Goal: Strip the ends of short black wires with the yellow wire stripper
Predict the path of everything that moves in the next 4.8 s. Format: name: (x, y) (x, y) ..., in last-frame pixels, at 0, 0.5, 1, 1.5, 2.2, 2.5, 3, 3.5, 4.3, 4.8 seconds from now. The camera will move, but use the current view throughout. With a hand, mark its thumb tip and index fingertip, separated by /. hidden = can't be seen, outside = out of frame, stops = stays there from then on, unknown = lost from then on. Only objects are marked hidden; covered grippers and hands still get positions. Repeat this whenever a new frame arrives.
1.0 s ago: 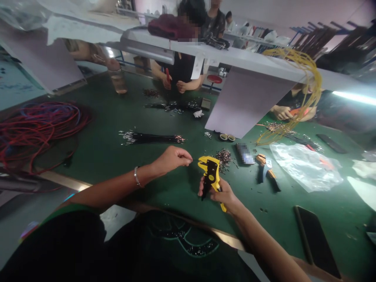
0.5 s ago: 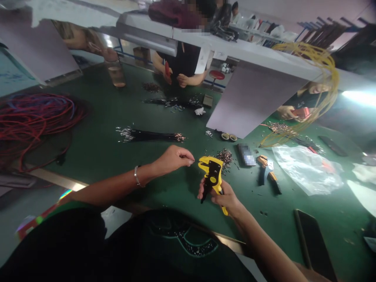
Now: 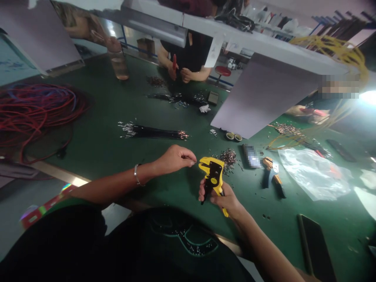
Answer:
left hand: (194, 163)/(196, 164) (193, 166)/(196, 166) (192, 168)/(195, 168) (192, 166)/(194, 167) (190, 165)/(193, 168) (192, 167)/(194, 169) (193, 166)/(195, 167) (194, 167)/(194, 168) (191, 169)/(193, 170) (190, 169)/(194, 172)
right hand: (209, 201)/(204, 184) (209, 202)/(204, 186) (208, 200)/(206, 191) (203, 197)/(205, 195) (202, 197)/(205, 193) (206, 200)/(206, 191) (210, 204)/(203, 190) (209, 205)/(204, 192) (205, 201)/(205, 197) (203, 200)/(205, 196)

